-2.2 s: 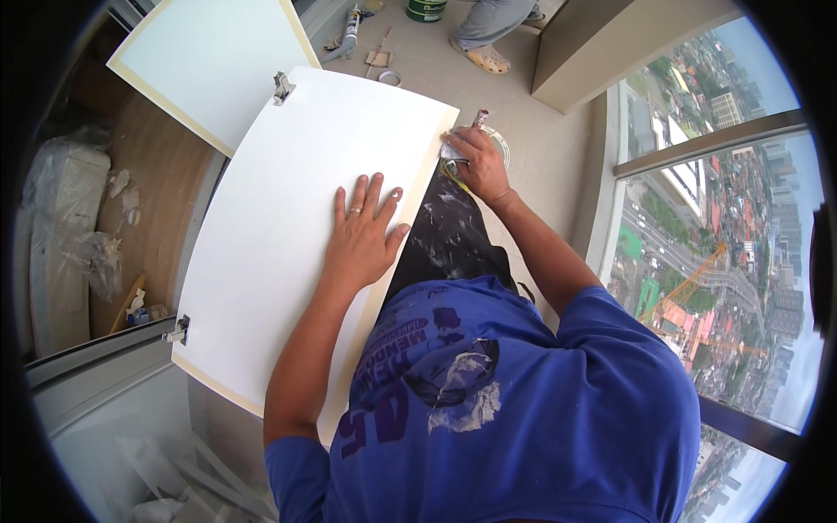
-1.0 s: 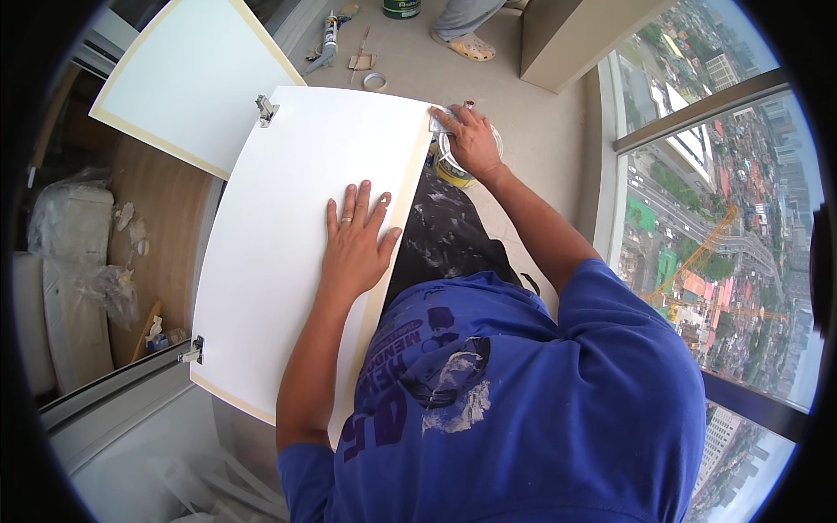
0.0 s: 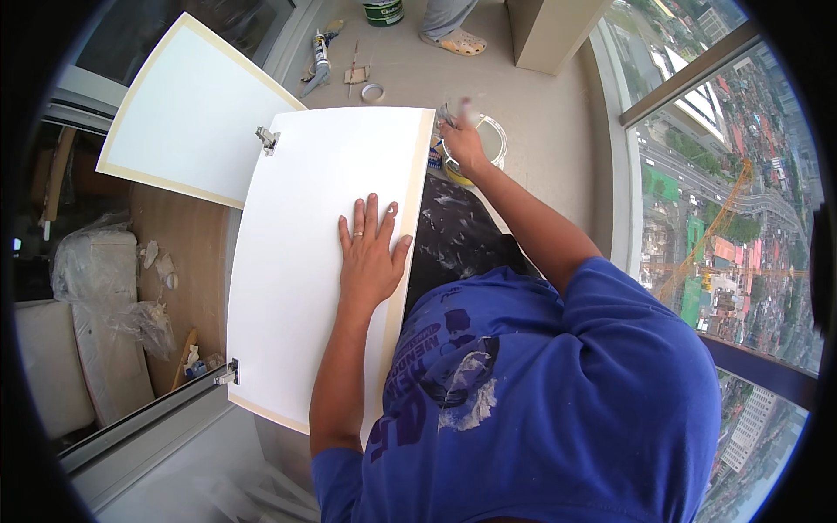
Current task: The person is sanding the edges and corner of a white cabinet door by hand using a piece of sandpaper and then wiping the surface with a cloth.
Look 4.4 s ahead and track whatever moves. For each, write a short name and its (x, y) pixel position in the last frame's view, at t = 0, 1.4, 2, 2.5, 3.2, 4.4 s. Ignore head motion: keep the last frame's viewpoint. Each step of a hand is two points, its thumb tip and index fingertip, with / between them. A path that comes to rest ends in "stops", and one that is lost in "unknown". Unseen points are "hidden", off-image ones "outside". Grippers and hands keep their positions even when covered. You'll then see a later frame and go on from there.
white cabinet door with hinges: hidden (320, 258) (321, 262) (324, 265) (308, 274) (324, 293)
folded gray sandpaper: (449, 118) (433, 127) (424, 188) (444, 153) (450, 147) (445, 140)
long strip of masking tape: hidden (398, 302) (397, 298) (389, 294) (405, 280) (393, 304)
right hand: (439, 123)/(441, 120) (441, 141)/(434, 118) (440, 195)/(423, 173) (453, 162)/(452, 149) (441, 144)/(437, 144) (439, 138)/(438, 140)

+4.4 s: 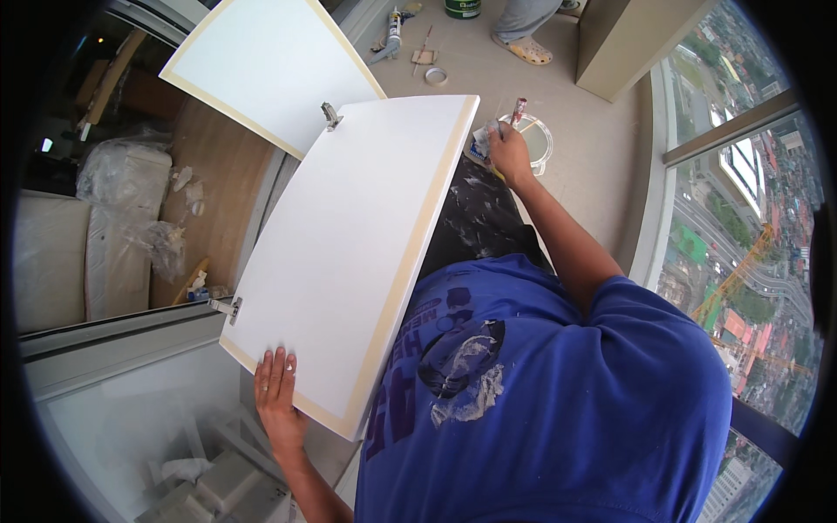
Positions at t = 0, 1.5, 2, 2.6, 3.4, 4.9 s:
white cabinet door with hinges: (347, 242) (328, 275) (315, 291) (311, 283) (307, 279) (313, 273)
folded gray sandpaper: (493, 132) (431, 224) (368, 337) (351, 346) (357, 324) (362, 312)
long strip of masking tape: (408, 268) (399, 292) (375, 342) (357, 350) (361, 329) (356, 329)
left hand: (300, 385)/(292, 355) (296, 370)/(286, 338) (292, 367)/(280, 339) (287, 360)/(276, 332) stops
right hand: (487, 128)/(487, 131) (431, 245)/(420, 229) (374, 356)/(365, 344) (358, 358)/(351, 344) (364, 341)/(363, 325) (376, 329)/(363, 308)

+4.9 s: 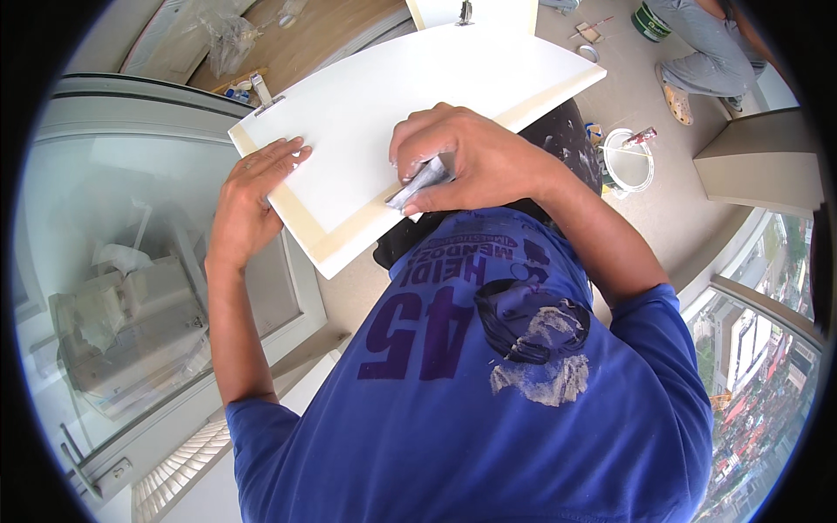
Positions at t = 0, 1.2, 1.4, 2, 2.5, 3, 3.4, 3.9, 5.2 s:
white cabinet door with hinges: (386, 118) (388, 106) (389, 102) (391, 104) (386, 105) (404, 100) (420, 94) (412, 109) (348, 153)
folded gray sandpaper: (421, 182) (447, 154) (474, 134) (491, 125) (460, 142) (551, 86) (577, 112) (567, 107) (576, 116)
long strip of masking tape: (388, 199) (404, 175) (429, 158) (435, 154) (419, 166) (453, 138) (474, 126) (470, 141) (423, 170)
left hand: (290, 189)/(308, 149) (289, 186)/(306, 149) (291, 185)/(309, 147) (286, 186)/(308, 149) (289, 187)/(308, 150) (286, 190)/(303, 153) (281, 191)/(302, 152) (277, 206)/(298, 163) (155, 284)/(166, 255)
right hand: (422, 208)/(425, 178) (449, 178)/(451, 152) (462, 166)/(464, 143) (473, 154)/(473, 133) (459, 166)/(458, 142) (535, 97)/(537, 85) (576, 87)/(565, 95) (555, 79)/(558, 92) (575, 119)/(585, 91)

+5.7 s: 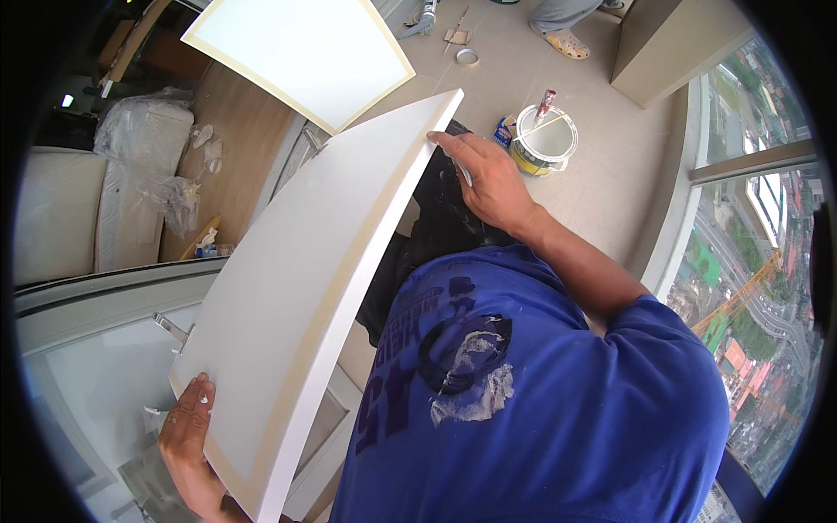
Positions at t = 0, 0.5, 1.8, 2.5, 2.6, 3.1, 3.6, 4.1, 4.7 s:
white cabinet door with hinges: (288, 285) (290, 273) (350, 221) (352, 199) (357, 201) (365, 182) (377, 175) (369, 185) (383, 167)
folded gray sandpaper: (464, 174) (424, 222) (513, 134) (533, 166) (532, 167) (567, 172) hidden hidden (546, 196)
long strip of masking tape: (340, 277) (344, 267) (412, 245) (405, 252) (403, 254) (422, 230) (429, 224) (440, 214) (446, 206)
left hand: (210, 415)/(207, 386) (222, 409)/(209, 368) (268, 332)/(270, 312) (257, 298)/(262, 279) (263, 285)/(269, 268) (387, 203)/(378, 172) (421, 181)/(422, 162) (501, 110)/(501, 104) (512, 106)/(516, 100)
right hand: (463, 166)/(438, 130) (425, 228)/(412, 162) (500, 110)/(500, 117) (530, 133)/(527, 138) (528, 134)/(525, 139) (566, 152)/(556, 154) (581, 181)/(585, 177) (503, 143)/(518, 131) (490, 153)/(500, 142)

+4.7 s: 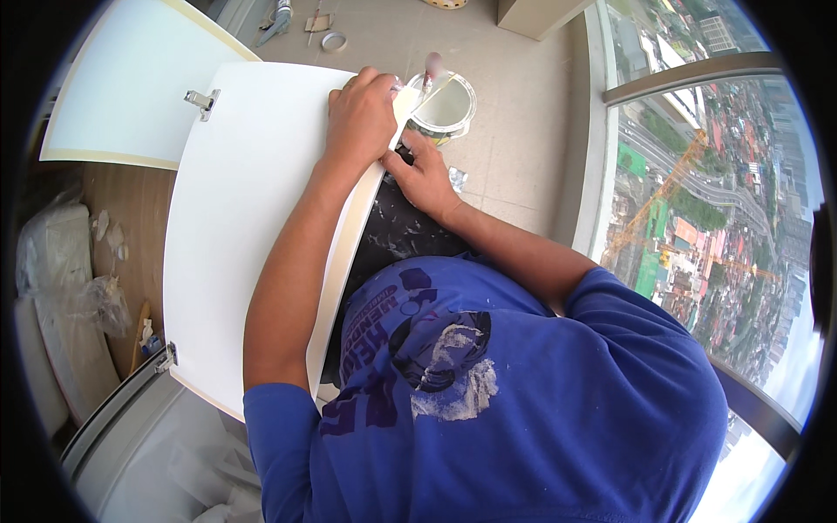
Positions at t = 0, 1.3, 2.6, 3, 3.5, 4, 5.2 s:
white cabinet door with hinges: (268, 222) (271, 227) (268, 227) (267, 231) (266, 230) (265, 228) (270, 246)
long strip of masking tape: (351, 235) (351, 237) (346, 239) (347, 239) (346, 239) (351, 214) (291, 367)
left hand: (389, 94)/(392, 85) (386, 99)/(391, 89) (397, 91)/(392, 87) (396, 88)/(390, 86) (383, 117)/(380, 121) (337, 214)/(334, 215) (254, 508)/(257, 505)
right hand: (379, 158)/(387, 138) (376, 159)/(382, 141) (376, 156)/(381, 140) (391, 144)/(387, 137) (424, 112)/(399, 124) (398, 107)/(395, 114) (402, 94)/(402, 96)

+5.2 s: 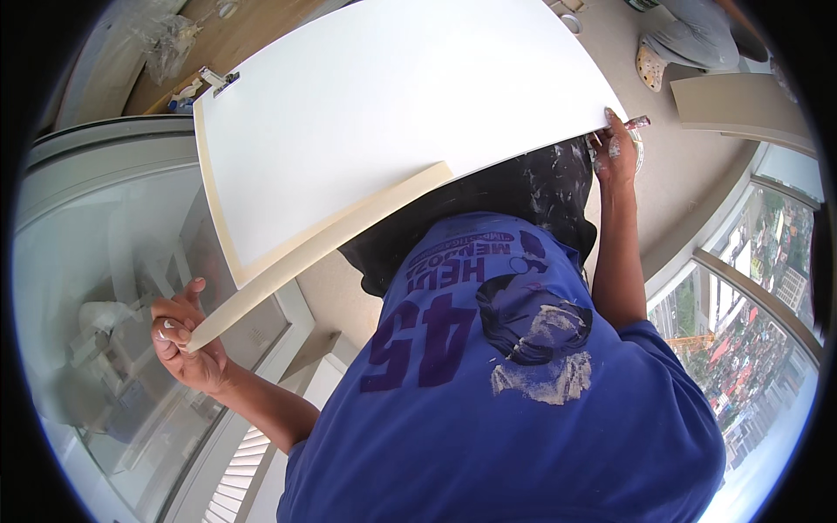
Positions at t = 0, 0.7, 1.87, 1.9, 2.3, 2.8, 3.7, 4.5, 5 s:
white cabinet door with hinges: (392, 105) (387, 90) (403, 101) (401, 100) (401, 98) (381, 106) (382, 109) (359, 110) (401, 90)
long strip of masking tape: (360, 216) (374, 177) (362, 201) (358, 203) (276, 248) (202, 304) (248, 229) (110, 321) (382, 29)
left hand: (183, 338)/(187, 334) (213, 218)/(221, 214) (176, 244)/(178, 236) (171, 244)/(174, 235) (81, 337)/(85, 325) (65, 402)/(67, 393) (257, 261)/(256, 253) (104, 354)/(103, 344) (359, 23)/(374, 14)
right hand: (608, 111)/(600, 110) (622, 110)/(612, 106) (484, 92)/(491, 47) (484, 92)/(490, 48) (487, 93)/(488, 56) (484, 90)/(482, 55) (488, 91)/(483, 57) (482, 92)/(472, 60) (458, 93)/(458, 60)

